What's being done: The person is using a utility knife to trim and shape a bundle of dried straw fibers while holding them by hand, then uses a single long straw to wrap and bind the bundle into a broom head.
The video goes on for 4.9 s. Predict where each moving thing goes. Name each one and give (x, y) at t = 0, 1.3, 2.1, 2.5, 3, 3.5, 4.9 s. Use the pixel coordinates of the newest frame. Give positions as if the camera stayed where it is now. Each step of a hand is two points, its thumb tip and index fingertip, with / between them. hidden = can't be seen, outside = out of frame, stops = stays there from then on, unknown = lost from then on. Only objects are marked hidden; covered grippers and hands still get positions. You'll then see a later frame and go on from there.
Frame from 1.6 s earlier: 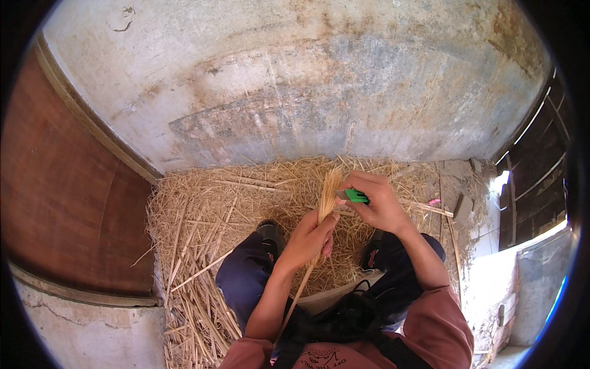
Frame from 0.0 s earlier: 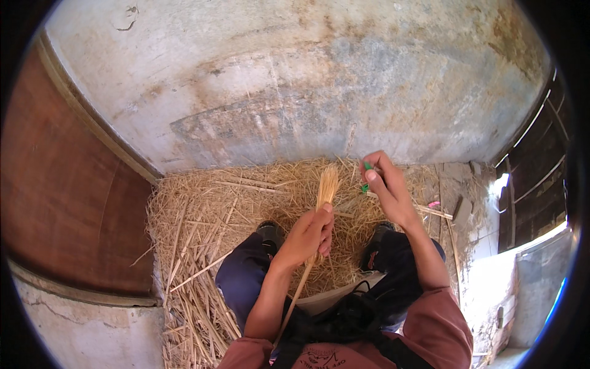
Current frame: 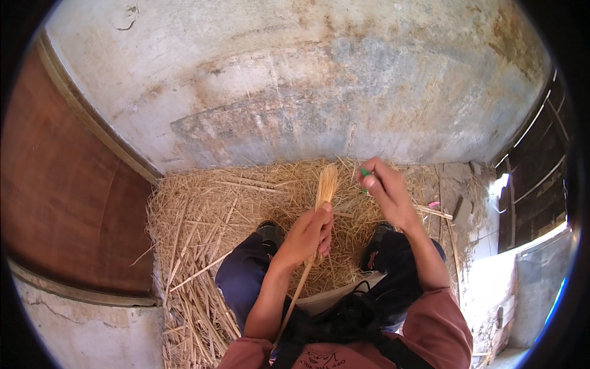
straw bundle with long stalk: (324, 200) (322, 205) (341, 202) (339, 213) (331, 205) (324, 205) (331, 206)
green utility knife: (364, 172) (349, 201) (361, 187) (360, 184) (400, 152) (348, 200) (381, 150)
left hand: (327, 205)/(324, 229) (326, 206)/(319, 235) (341, 211)/(334, 237) (347, 216)/(347, 230) (338, 211)/(334, 228) (330, 208)/(332, 215) (332, 210)/(330, 232)
right hand: (356, 183)/(360, 170) (341, 208)/(345, 196) (332, 205)/(330, 189) (334, 195)/(342, 195) (382, 150)/(384, 150) (338, 210)/(341, 198) (376, 157)/(374, 154)

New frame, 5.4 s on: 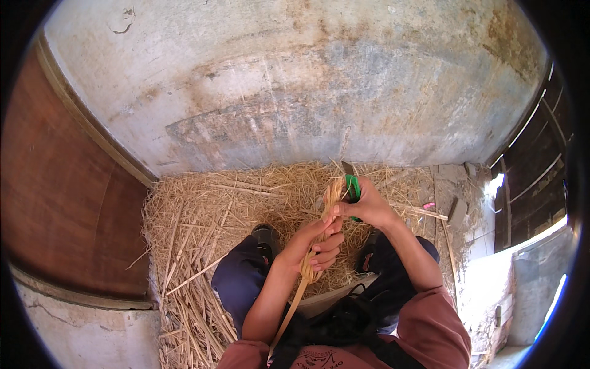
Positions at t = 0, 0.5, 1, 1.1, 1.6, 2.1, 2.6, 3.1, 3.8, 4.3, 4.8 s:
straw bundle with long stalk: (329, 208) (328, 217) (327, 218) (328, 216) (318, 206) (316, 210) (315, 209) (316, 207) (317, 210) (314, 211) (318, 215)
green utility knife: (354, 189) (355, 185) (351, 187) (358, 180) (338, 214) (345, 201) (353, 189) (351, 208) (345, 198) (342, 216) (362, 177)
left hand: (326, 212)/(330, 232) (346, 227)/(342, 222) (346, 228)/(340, 228) (345, 226)/(339, 231) (325, 221)/(320, 216) (328, 220)/(320, 205) (326, 215)/(328, 227) (315, 214)/(321, 231) (326, 218)/(327, 236) (304, 221)/(328, 235) (312, 223)/(313, 242)
right hand: (329, 211)/(326, 198) (328, 202)/(334, 206) (328, 199)/(337, 205) (339, 185)/(345, 191) (333, 222)/(334, 208) (321, 210)/(327, 207) (330, 196)/(333, 201) (342, 217)/(344, 206) (337, 200)/(343, 192) (331, 226)/(334, 214) (347, 177)/(354, 173)

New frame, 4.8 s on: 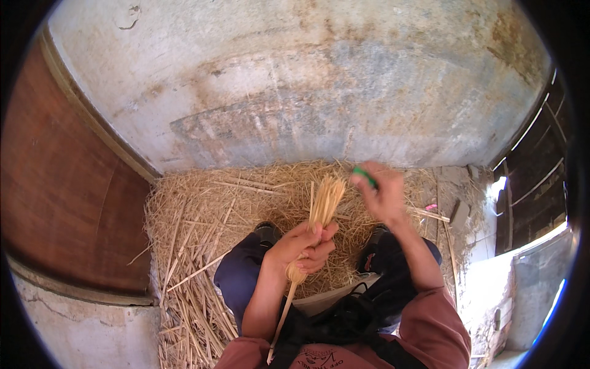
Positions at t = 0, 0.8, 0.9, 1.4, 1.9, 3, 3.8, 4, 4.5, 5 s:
green utility knife: (365, 175) (377, 167) (365, 196) (351, 202) (344, 193) (351, 180) (366, 171) (362, 203) (354, 212) (349, 206)
left hand: (315, 221)/(316, 239) (316, 220)/(317, 238) (316, 219)/(317, 238) (335, 219)/(324, 237) (329, 215)/(326, 228) (337, 216)/(327, 235) (324, 219)/(315, 240) (320, 221)/(312, 241) (314, 224)/(306, 244) (318, 226)/(308, 245)
right hand: (351, 176)/(357, 172) (372, 172)/(370, 173) (353, 201)/(355, 195) (343, 206)/(346, 199) (333, 202)/(341, 194) (346, 178)/(353, 175) (353, 171)/(358, 172) (351, 206)/(353, 198) (342, 218)/(348, 206) (335, 212)/(346, 201)

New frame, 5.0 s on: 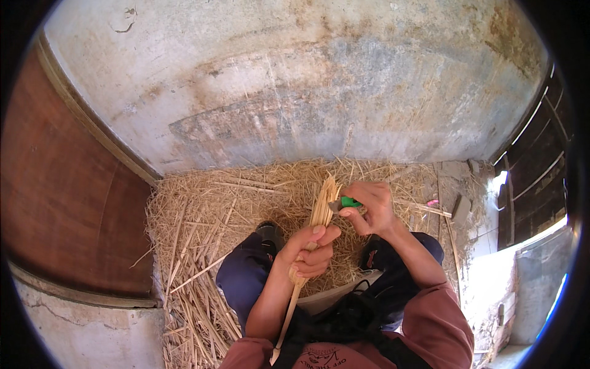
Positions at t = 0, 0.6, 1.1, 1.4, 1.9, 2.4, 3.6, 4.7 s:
straw bundle with long stalk: (321, 214) (324, 214) (328, 214) (324, 210) (325, 208) (324, 207) (330, 205) (333, 216)
green utility knife: (350, 203) (353, 206) (384, 172) (354, 195) (353, 191) (349, 193) (345, 191) (348, 177)
left hand: (319, 223)/(310, 243) (325, 224)/(315, 244) (335, 224)/(324, 243) (336, 219)/(326, 238) (338, 214)/(326, 241) (336, 213)/(323, 242) (347, 231)/(339, 198) (344, 239)/(311, 202)
right hand: (337, 209)/(347, 198) (341, 216)/(350, 203) (366, 174)/(369, 174) (345, 201)/(351, 192) (347, 194)/(351, 189) (338, 197)/(346, 193) (322, 205)/(336, 159) (329, 187)/(338, 159)

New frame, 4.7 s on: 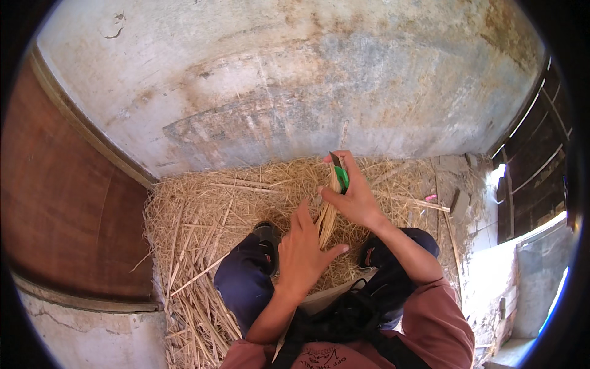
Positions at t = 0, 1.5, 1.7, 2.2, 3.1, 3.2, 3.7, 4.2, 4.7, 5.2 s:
straw bundle with long stalk: (327, 217) (310, 199) (315, 203) (307, 199) (302, 203) (302, 204) (313, 210) (315, 196) (316, 198) (317, 204)
green utility knife: (342, 177) (365, 192) (360, 191) (359, 184) (346, 204) (339, 209) (368, 160) (336, 204) (332, 205) (352, 190)
left hand: (339, 240)/(305, 203) (330, 211)/(328, 217) (338, 223)/(331, 222) (323, 208)/(326, 215) (316, 219)/(310, 231) (316, 220)/(309, 233) (325, 230)/(316, 238) (330, 216)/(327, 226) (324, 213)/(321, 215) (320, 214)/(315, 219)
right hand: (323, 188)/(331, 159) (334, 211)/(333, 205) (332, 203)/(331, 199) (348, 192)/(348, 176) (336, 215)/(338, 201) (330, 222)/(329, 207) (355, 162)/(357, 159) (329, 211)/(331, 200) (328, 212)/(330, 202) (340, 195)/(342, 188)

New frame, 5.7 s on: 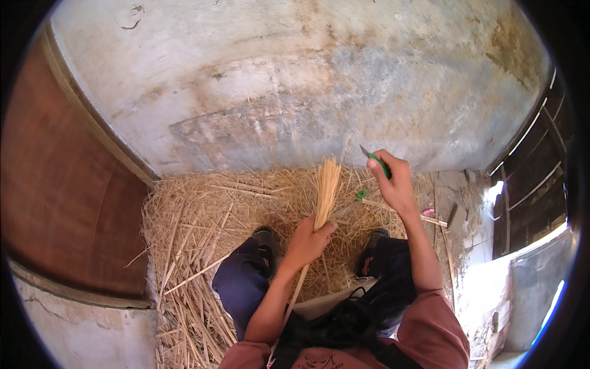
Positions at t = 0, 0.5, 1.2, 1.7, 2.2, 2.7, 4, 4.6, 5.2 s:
straw bundle with long stalk: (324, 210) (327, 215) (60, 173) (198, 131) (361, 120) (375, 108) (521, 322) (515, 331) (496, 337)
green utility knife: (379, 164) (354, 179) (386, 189) (371, 216) (395, 244) (381, 238) (317, 194) stops
right hand: (367, 165)/(369, 166) (346, 181)/(351, 175) (381, 181)/(377, 171) (365, 221)/(363, 207) (389, 236)/(390, 231) (383, 218)/(379, 219) (481, 308)/(480, 305) stops

